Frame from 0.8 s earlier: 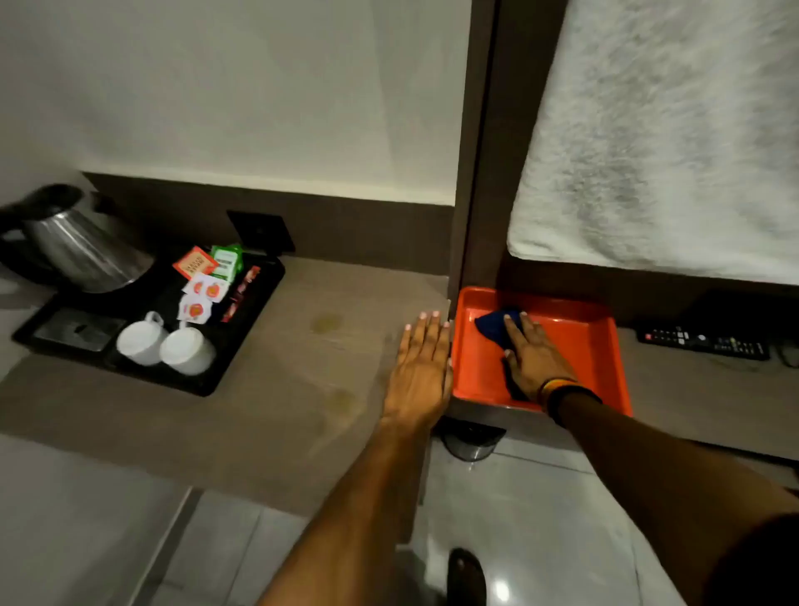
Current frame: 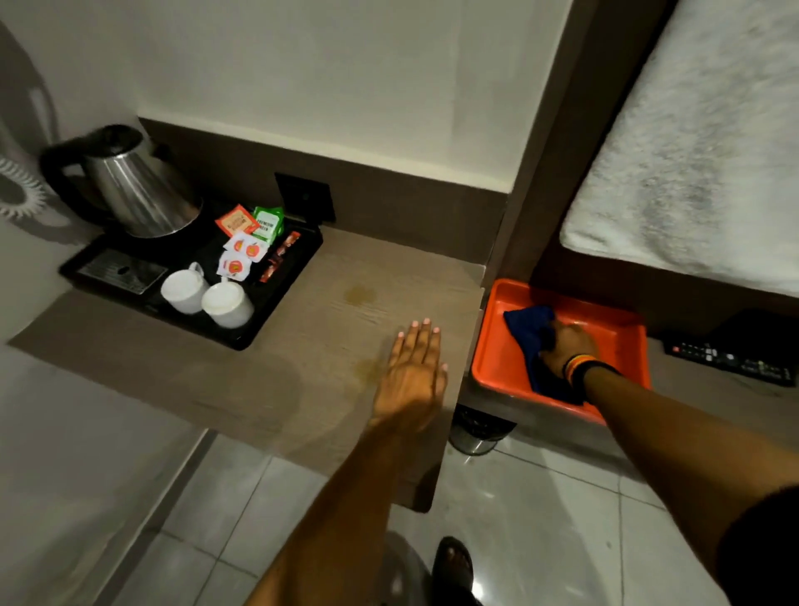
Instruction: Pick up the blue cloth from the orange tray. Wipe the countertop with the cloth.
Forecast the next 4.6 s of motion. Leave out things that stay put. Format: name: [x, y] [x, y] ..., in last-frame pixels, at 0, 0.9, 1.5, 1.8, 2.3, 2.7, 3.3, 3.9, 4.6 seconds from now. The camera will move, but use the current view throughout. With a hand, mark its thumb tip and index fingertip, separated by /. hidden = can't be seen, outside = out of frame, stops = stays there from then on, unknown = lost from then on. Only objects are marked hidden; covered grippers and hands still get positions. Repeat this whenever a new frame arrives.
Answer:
blue cloth: [539, 350] [517, 327] [420, 388] [417, 348] [414, 376] [387, 440] [401, 376] [395, 312] [372, 316]
left hand: [444, 359]/[434, 321] [458, 348]/[450, 313] [296, 400]/[278, 368] [292, 390]/[274, 358] [290, 391]/[275, 362] [287, 392]/[274, 365] [291, 392]/[272, 360] [284, 388]/[273, 358] [279, 390]/[270, 364]
right hand: [545, 354]/[552, 329] [528, 329]/[524, 300] [387, 380]/[391, 345] [391, 341]/[394, 311] [393, 364]/[387, 336] [362, 437]/[346, 406] [384, 369]/[379, 340] [386, 296]/[389, 281] [350, 309]/[348, 286]

